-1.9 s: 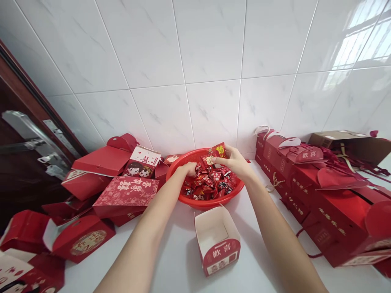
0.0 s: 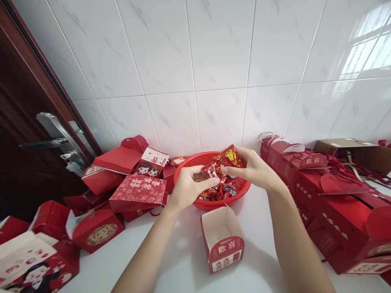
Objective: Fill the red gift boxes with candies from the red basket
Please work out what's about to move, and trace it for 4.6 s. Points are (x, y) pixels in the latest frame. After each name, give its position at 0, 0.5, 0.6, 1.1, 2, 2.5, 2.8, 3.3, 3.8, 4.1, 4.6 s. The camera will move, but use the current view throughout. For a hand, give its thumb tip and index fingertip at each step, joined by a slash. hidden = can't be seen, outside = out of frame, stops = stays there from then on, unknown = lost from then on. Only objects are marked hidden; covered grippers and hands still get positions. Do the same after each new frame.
bunch of candies with red and gold packet: (226, 160) (227, 164) (229, 163) (234, 161) (233, 165) (233, 169) (233, 170) (233, 180) (224, 184) (210, 205) (222, 238)
left hand: (223, 181)/(219, 174) (224, 180)/(219, 172) (220, 174)/(218, 174) (218, 177)/(217, 171) (215, 186)/(223, 198) (210, 188)/(216, 202) (209, 190)/(213, 204) (202, 213)/(212, 227) (209, 221)/(205, 231) (204, 225)/(203, 222) (200, 230)/(212, 216)
right hand: (222, 168)/(222, 162) (222, 176)/(221, 167) (222, 175)/(221, 165) (225, 177)/(222, 159) (227, 179)/(222, 161) (225, 185)/(222, 173) (226, 188)/(222, 174) (226, 197)/(237, 186) (216, 198)/(225, 191) (212, 218)/(211, 209) (217, 216)/(211, 211)

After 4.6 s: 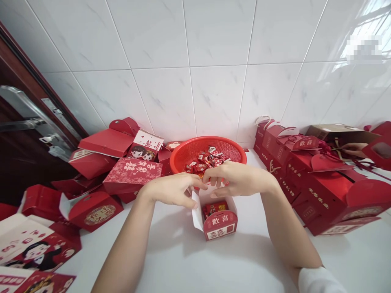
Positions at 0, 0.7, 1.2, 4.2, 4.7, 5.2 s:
small red gift box with arched flaps: (216, 215) (219, 219) (216, 219) hidden hidden (379, 219)
red and cream gift box with cartoon couple: hidden hidden hidden hidden (84, 274) (154, 221)
left hand: (197, 206)/(208, 194) (215, 198)/(213, 199) (219, 199)/(213, 203) (159, 180)/(179, 172) unknown
right hand: (214, 193)/(208, 189) (224, 228)/(220, 194) (221, 229)/(223, 216) (160, 200)/(158, 202) (35, 209)/outside (155, 191)/(167, 196)

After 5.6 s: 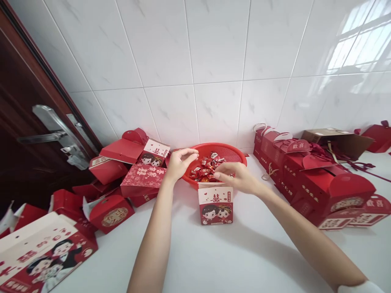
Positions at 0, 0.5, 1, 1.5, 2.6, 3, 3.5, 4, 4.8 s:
left hand: (198, 155)/(199, 154) (209, 172)/(208, 171) (212, 162)/(208, 163) (209, 152)/(209, 149) (216, 161)/(209, 162) (219, 150)/(214, 155) (213, 150)/(213, 157) (208, 174)/(214, 164) (206, 157)/(210, 157)
right hand: (215, 172)/(216, 177) (216, 158)/(216, 160) (215, 161)/(216, 161) (216, 158)/(218, 156) (220, 155)/(224, 155) (220, 155)/(224, 155) (223, 153)/(226, 154) stops

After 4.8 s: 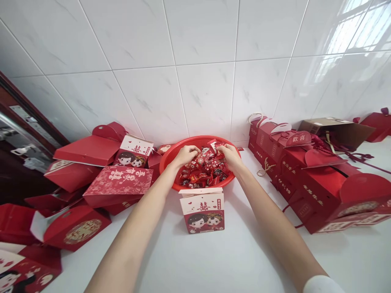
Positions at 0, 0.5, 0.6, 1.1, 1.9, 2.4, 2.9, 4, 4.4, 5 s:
handful of red and white wrapped candies: (213, 147) (212, 148) (213, 148) (213, 149) (210, 151) (212, 151) (215, 143) (206, 174) hidden hidden
left hand: (194, 154)/(200, 154) (196, 154)/(201, 148) (196, 153)/(201, 148) (191, 151)/(193, 154) (206, 160)/(201, 162) (209, 156)/(205, 160) (188, 170)/(189, 166) (202, 205)/(204, 186) (202, 205)/(205, 180) (200, 209)/(206, 181)
right hand: (215, 148)/(219, 149) (215, 148)/(218, 150) (215, 148)/(218, 149) (215, 149)/(221, 151) (213, 149)/(219, 151) (210, 149)/(211, 148) (213, 150)/(211, 144) (208, 181)/(198, 181) (202, 174)/(199, 176) (206, 171)/(204, 167)

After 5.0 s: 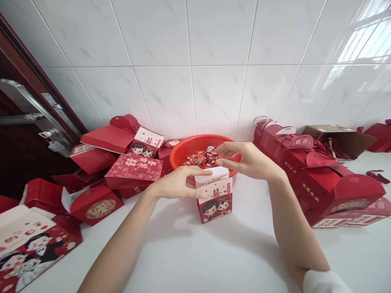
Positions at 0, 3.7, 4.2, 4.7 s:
red and cream gift box with cartoon couple: (214, 196) hidden hidden (378, 237)
large gift box with bride and groom picture: (34, 244) (34, 244) (29, 274) outside
right hand: (217, 161)/(215, 158) (235, 221)/(234, 228) (236, 225)/(232, 232) (232, 224)/(227, 224)

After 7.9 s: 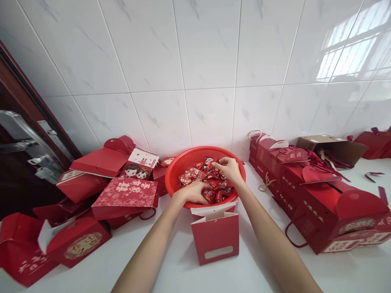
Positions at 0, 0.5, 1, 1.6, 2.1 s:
small red wrapped candy: (211, 164) (214, 164) (213, 164) (215, 162) (226, 156)
left hand: (206, 205)/(214, 192) (206, 183)/(205, 168) (199, 178)/(195, 160) (210, 203)/(216, 197) (217, 200)/(217, 198)
right hand: (211, 162)/(219, 168) (214, 160)/(225, 166) (214, 162)/(224, 166) (217, 158)/(227, 165) (225, 155)/(227, 155)

